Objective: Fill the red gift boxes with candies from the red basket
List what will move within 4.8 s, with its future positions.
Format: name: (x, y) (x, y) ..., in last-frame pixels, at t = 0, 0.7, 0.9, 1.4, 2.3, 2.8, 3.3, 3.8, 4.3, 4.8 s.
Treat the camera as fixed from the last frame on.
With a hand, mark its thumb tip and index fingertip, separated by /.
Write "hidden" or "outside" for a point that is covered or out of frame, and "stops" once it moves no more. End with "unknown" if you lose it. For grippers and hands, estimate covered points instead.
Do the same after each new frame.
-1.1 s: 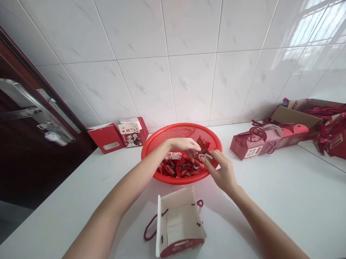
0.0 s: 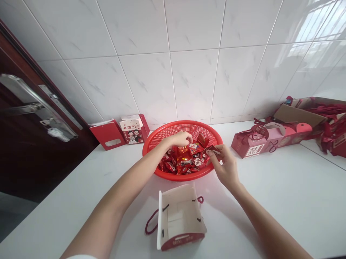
left hand: (184, 144)/(192, 145) (176, 141)/(184, 137) (175, 140)/(182, 136) (173, 149)/(177, 148) (181, 151)/(183, 146) (204, 143)/(205, 140) (203, 144)/(209, 139) (171, 165)/(172, 162) (166, 168)/(171, 161) (186, 146)/(184, 147)
right hand: (209, 151)/(212, 154) (209, 153)/(209, 154) (209, 153)/(209, 153) (208, 151)/(210, 152) (208, 150)/(209, 151) (216, 143)/(215, 148) (207, 150)/(207, 153) stops

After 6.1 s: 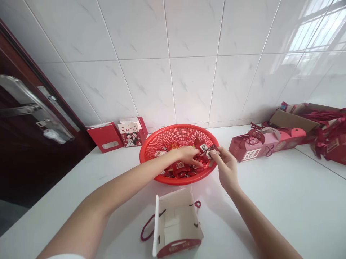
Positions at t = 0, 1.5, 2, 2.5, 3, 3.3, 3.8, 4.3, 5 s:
red gift box with cord handles: (177, 223) (177, 223) (177, 223) (177, 223) (177, 223) (177, 223) (177, 223) (177, 223) (177, 239)
bunch of red wrapped candies: (211, 152) (210, 152) (212, 151) (212, 152) (212, 152) (212, 152) (212, 151) (212, 156) (169, 214)
small red candy packet: hidden hidden hidden hidden hidden hidden hidden (170, 199) (173, 227)
left hand: (202, 169)/(193, 163) (200, 143)/(201, 140) (180, 171)/(185, 166) (183, 163)/(186, 161) (179, 174)/(180, 167) (189, 155)/(189, 154) (195, 144)/(193, 146) (173, 195)/(177, 196) (163, 233)/(179, 196)
right hand: (210, 150)/(211, 156) (209, 151)/(211, 152) (211, 150)/(213, 151) (210, 150)/(211, 151) (210, 150)/(211, 152) (211, 150)/(212, 152) (211, 150)/(212, 152) (211, 152)/(213, 152) (184, 203)/(182, 193)

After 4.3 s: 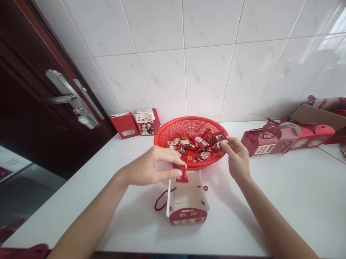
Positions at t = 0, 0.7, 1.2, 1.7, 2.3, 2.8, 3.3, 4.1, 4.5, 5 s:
red gift box with cord handles: (187, 198) (185, 208) (184, 210) (183, 205) (185, 207) (183, 208) (184, 206) (178, 203) (176, 199) (178, 199)
bunch of red wrapped candies: (221, 142) (181, 181) (178, 216) (178, 216) (178, 216) (178, 216) (178, 216) hidden hidden hidden
small red candy packet: (181, 173) (183, 197) (183, 197) (183, 197) hidden hidden hidden hidden hidden hidden
left hand: (183, 172)/(187, 174) (174, 202)/(188, 175) (168, 213)/(183, 174) (171, 192)/(180, 173) (183, 185)/(184, 177) (182, 192)/(186, 185) (184, 221)/(179, 179) (174, 200)/(177, 189) (173, 197)/(167, 173) (173, 191)/(172, 185)
right hand: (220, 141)/(222, 141) (193, 179)/(191, 171) (187, 201)/(182, 195) (192, 180)/(191, 182) (191, 187)/(197, 192) (185, 191)/(190, 192) (180, 192)/(181, 193) (192, 190)/(182, 189) (192, 187)/(191, 176) (193, 180)/(195, 191)

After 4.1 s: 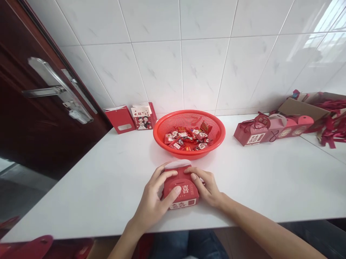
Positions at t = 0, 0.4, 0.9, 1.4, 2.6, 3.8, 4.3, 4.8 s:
red gift box with cord handles: (180, 188) (178, 185) (179, 185) (178, 186) (177, 187) (192, 187) (202, 183) (282, 154)
left hand: (177, 185)/(178, 175) (175, 182)/(168, 162) (175, 177)/(174, 172) (175, 174)/(174, 168) (157, 176)/(165, 166) (188, 178)/(191, 161) (195, 181)/(200, 171) (186, 169)/(189, 172)
right hand: (192, 174)/(183, 175) (192, 173)/(190, 164) (192, 167)/(194, 177) (195, 160)/(202, 173) (182, 164)/(186, 174) (197, 171)/(191, 170) (206, 162)/(204, 159) (286, 140)/(290, 135)

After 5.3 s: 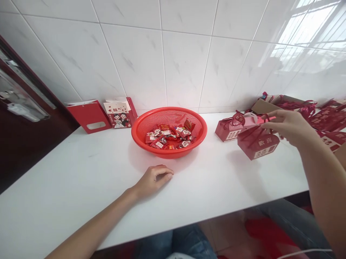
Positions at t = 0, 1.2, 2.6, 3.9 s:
red gift box with cord handles: (258, 142) (194, 139) (211, 156) (258, 139)
left hand: (173, 175)/(174, 177) (184, 161)/(170, 126) (208, 201)/(174, 142) (192, 188)/(196, 187)
right hand: (259, 126)/(262, 121) (173, 106)/(188, 90) (218, 122)/(212, 113) (267, 117)/(271, 122)

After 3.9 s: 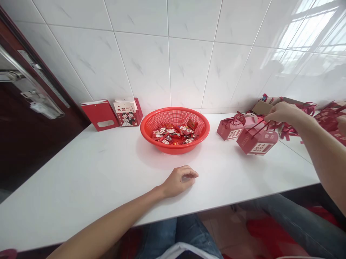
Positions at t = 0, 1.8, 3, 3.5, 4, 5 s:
red gift box with cord handles: (257, 139) hidden hidden (262, 133) stops
red paper gift bag with window: (101, 115) (101, 115) (101, 115) (99, 113) (98, 111) (156, 150)
left hand: (195, 180)/(198, 179) (180, 181)/(186, 184) (81, 104)/(85, 107) unknown
right hand: (265, 117)/(269, 122) (216, 145)/(216, 148) unknown

